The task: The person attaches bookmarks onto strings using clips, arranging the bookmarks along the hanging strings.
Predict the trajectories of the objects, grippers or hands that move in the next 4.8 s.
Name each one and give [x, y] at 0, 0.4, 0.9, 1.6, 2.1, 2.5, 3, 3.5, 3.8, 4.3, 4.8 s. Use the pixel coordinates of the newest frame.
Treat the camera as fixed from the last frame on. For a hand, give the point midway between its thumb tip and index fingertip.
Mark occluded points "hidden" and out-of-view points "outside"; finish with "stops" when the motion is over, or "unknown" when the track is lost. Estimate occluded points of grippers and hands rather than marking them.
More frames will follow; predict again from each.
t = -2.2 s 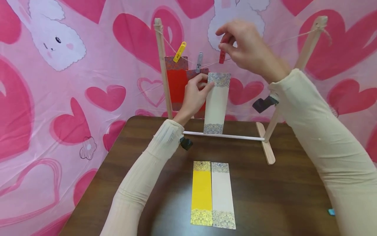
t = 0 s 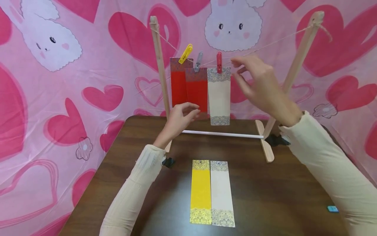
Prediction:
yellow bookmark: [201, 191] [201, 191] [201, 191] [201, 191] [201, 191] [201, 191] [202, 191] [202, 191] [205, 195] [205, 191] [208, 182]
blue clothespin: [333, 209] [333, 209] [333, 209] [333, 209] [333, 209] [333, 209] [333, 209] [335, 205] [329, 200] [329, 200] [333, 210]
left hand: [200, 109] [182, 127] [176, 142] [184, 161] [193, 165] [200, 164] [202, 168] [201, 170] [199, 173] [203, 164] [207, 151]
right hand: [232, 67] [258, 107] [276, 136] [309, 167] [334, 190] [353, 208] [353, 214] [340, 213] [343, 205] [335, 204] [338, 214]

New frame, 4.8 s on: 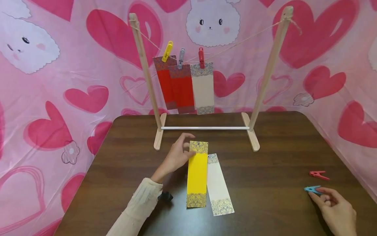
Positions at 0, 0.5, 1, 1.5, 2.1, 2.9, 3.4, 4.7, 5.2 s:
yellow bookmark: [197, 174] [197, 165] [197, 160] [199, 155] [205, 153] [209, 134] [213, 132] [226, 102] [228, 93]
blue clothespin: [313, 190] [311, 188] [313, 186] [314, 186] [316, 181] [303, 131] [292, 114] [257, 48] [238, 36]
left hand: [195, 146] [193, 139] [192, 140] [198, 143] [204, 147] [205, 123] [211, 118] [223, 86] [224, 79]
right hand: [318, 194] [319, 193] [320, 190] [319, 188] [318, 186] [311, 134] [296, 113] [261, 50] [241, 37]

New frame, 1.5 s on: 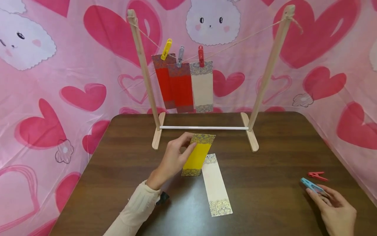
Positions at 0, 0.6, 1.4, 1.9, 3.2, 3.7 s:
yellow bookmark: [197, 155] [204, 154] [209, 134] [212, 132] [226, 101] [228, 93]
blue clothespin: [313, 187] [315, 182] [304, 132] [293, 114] [258, 47] [239, 34]
left hand: [197, 143] [203, 148] [204, 122] [210, 118] [223, 85] [224, 78]
right hand: [318, 189] [317, 188] [312, 135] [297, 114] [262, 49] [242, 35]

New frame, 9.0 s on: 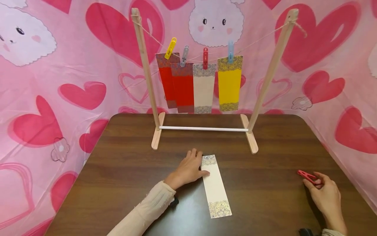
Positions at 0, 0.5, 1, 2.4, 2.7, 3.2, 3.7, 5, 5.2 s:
cream bookmark: [215, 186] [216, 186] [218, 192] [212, 179] [212, 178] [217, 179] [219, 166] [246, 98] [253, 89]
red clothespin: [309, 177] [305, 175] [305, 176] [308, 172] [307, 172] [298, 174] [304, 164] [309, 84] [311, 66]
left hand: [207, 165] [206, 170] [203, 174] [206, 158] [208, 158] [212, 159] [213, 151] [236, 86] [242, 76]
right hand: [314, 178] [311, 179] [309, 179] [312, 175] [311, 176] [301, 175] [304, 166] [314, 93] [316, 72]

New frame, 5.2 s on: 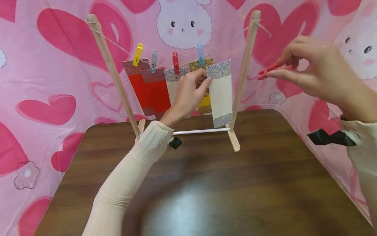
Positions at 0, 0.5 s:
cream bookmark: [221, 94] [233, 79]
red clothespin: [270, 70] [254, 28]
left hand: [213, 79] [223, 63]
right hand: [280, 72] [263, 19]

